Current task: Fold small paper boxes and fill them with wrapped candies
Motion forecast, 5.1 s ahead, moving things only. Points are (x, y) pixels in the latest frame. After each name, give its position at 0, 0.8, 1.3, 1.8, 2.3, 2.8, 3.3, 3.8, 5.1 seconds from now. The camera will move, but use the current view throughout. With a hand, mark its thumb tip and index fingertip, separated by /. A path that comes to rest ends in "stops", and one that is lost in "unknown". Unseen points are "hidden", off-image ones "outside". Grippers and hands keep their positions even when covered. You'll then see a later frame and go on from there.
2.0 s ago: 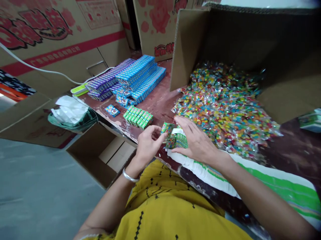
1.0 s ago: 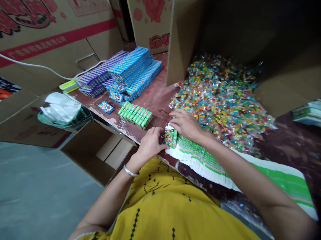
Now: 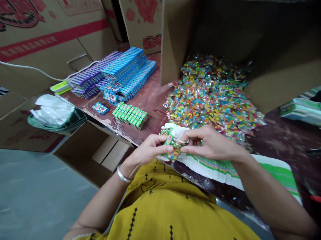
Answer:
small green paper box: (173, 146) (175, 142) (173, 140) (169, 139) (164, 133) (166, 128) (168, 132) (176, 134) (176, 138)
wrapped candy: hidden hidden hidden hidden hidden (208, 121) (195, 109) (183, 129) hidden
left hand: (175, 151)/(178, 148) (178, 146)/(174, 132) (175, 143)/(165, 129) (171, 139)/(166, 125) (161, 131)/(153, 123) (167, 134)/(165, 128) (167, 133)/(166, 132) (174, 139)/(175, 133) (176, 140)/(169, 126)
right hand: (181, 150)/(185, 149) (179, 132)/(179, 135) (172, 133)/(176, 130) (169, 153)/(169, 125) (197, 125)/(199, 119) (207, 118)/(206, 118) (197, 109)/(195, 111) (187, 123)/(188, 127) (175, 126)/(180, 127)

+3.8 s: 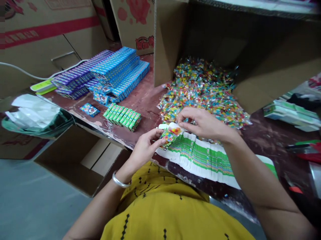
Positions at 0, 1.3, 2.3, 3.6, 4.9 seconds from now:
small green paper box: (169, 136) (169, 140) (162, 141) (137, 123) (137, 123)
small green paper box: hidden hidden hidden (160, 137) (167, 135)
left hand: (167, 140)/(168, 135) (169, 141)/(162, 127) (164, 140)/(162, 130) (157, 144)/(151, 131) (168, 139)/(159, 125)
right hand: (179, 125)/(181, 128) (168, 128)/(173, 129) (166, 143)/(165, 134) (161, 123)/(161, 125) (173, 136)/(176, 133)

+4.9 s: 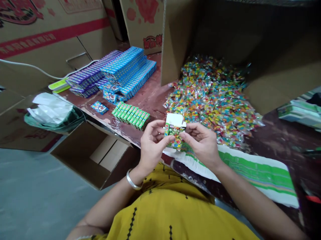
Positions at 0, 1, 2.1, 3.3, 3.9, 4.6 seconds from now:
small green paper box: (174, 133) (173, 143) (167, 143) (169, 130) (174, 134) (175, 137)
left hand: (175, 138)/(166, 124) (177, 144)/(164, 131) (170, 142)/(163, 133) (169, 134)/(169, 131) (173, 137)/(173, 131) (177, 138)/(171, 127)
right hand: (180, 135)/(183, 132) (177, 134)/(181, 125) (169, 148)/(166, 134) (189, 107)/(189, 97) (180, 124)/(177, 128) (178, 126)/(181, 125)

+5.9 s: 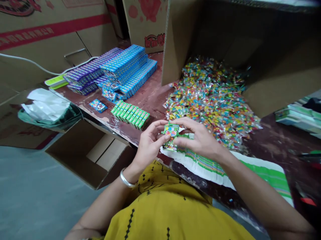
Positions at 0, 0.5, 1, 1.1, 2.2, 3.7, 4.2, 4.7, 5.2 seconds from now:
small green paper box: (171, 137) (171, 136) (145, 116) (146, 115) (142, 121) stops
small green paper box: hidden hidden (164, 137) (164, 137) (163, 138) (173, 138) (179, 145) (176, 143) (176, 136)
small green paper box: hidden hidden hidden hidden hidden hidden (170, 137) (170, 137) (162, 130)
left hand: (172, 136)/(168, 124) (170, 153)/(167, 123) (150, 120)/(153, 116) (149, 119)/(151, 117) (168, 149)/(159, 131) (174, 144)/(179, 133) (181, 155)/(180, 145) (180, 142)/(180, 142) (174, 133)/(170, 127)
right hand: (171, 142)/(170, 127) (170, 148)/(169, 123) (180, 128)/(180, 110) (182, 128)/(180, 114) (167, 127)/(170, 126) (178, 140)/(175, 132) (181, 152)/(187, 154) (180, 149)/(184, 152) (178, 136)/(182, 133)

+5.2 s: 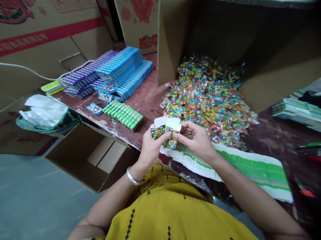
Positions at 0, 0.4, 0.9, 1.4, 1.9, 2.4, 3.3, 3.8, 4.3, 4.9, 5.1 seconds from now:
small green paper box: (172, 135) (178, 132) (173, 135) (177, 136) (178, 140) (176, 139) (174, 143) (156, 125) (154, 125) (161, 129) (166, 129)
small green paper box: (157, 131) (157, 132) (153, 137) stops
wrapped candy: hidden hidden hidden hidden hidden hidden hidden hidden (179, 114) (179, 116) (172, 120)
left hand: (171, 133)/(167, 127) (166, 131)/(161, 119) (175, 139)/(167, 135) (176, 139)/(163, 124) (176, 142)/(174, 129) (175, 140)/(166, 128) (174, 144)/(171, 131) (153, 129)/(145, 125) (157, 131)/(155, 125) (160, 133)/(160, 125) (162, 135)/(165, 127)
right hand: (174, 135)/(179, 132) (180, 130)/(182, 126) (175, 137)/(172, 134) (176, 130)/(177, 122) (178, 132)/(177, 129) (180, 128)/(180, 121) (175, 133)/(176, 135) (174, 119)/(176, 113) (177, 117)/(178, 113) (182, 116)/(186, 119) (178, 119)/(180, 122)

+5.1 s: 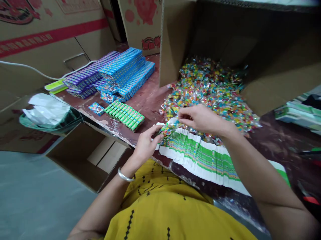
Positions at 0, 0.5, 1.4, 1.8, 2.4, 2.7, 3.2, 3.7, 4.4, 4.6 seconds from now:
small green paper box: (167, 130) (165, 131) (168, 139) (168, 140) (144, 127) (141, 122) (141, 126) stops
small green paper box: (154, 139) (154, 139) (154, 139) (154, 139) (154, 139) (154, 139) (154, 133) (158, 151) (170, 149) (170, 140)
left hand: (163, 136)/(166, 128) (170, 137)/(164, 120) (171, 141)/(164, 127) (170, 138)/(165, 127) (149, 129)/(146, 128) (144, 125)/(139, 118) (157, 143)/(150, 132) (162, 156)/(170, 146) (174, 152)/(177, 151) (170, 141)/(172, 139)
right hand: (179, 121)/(181, 124) (175, 130)/(172, 120) (169, 127)/(174, 129) (171, 130)/(171, 131) (168, 138)/(166, 114) (174, 126)/(171, 125) (158, 120)/(160, 122) (171, 133)/(174, 136) (179, 158)/(180, 156) (176, 145)/(179, 136)

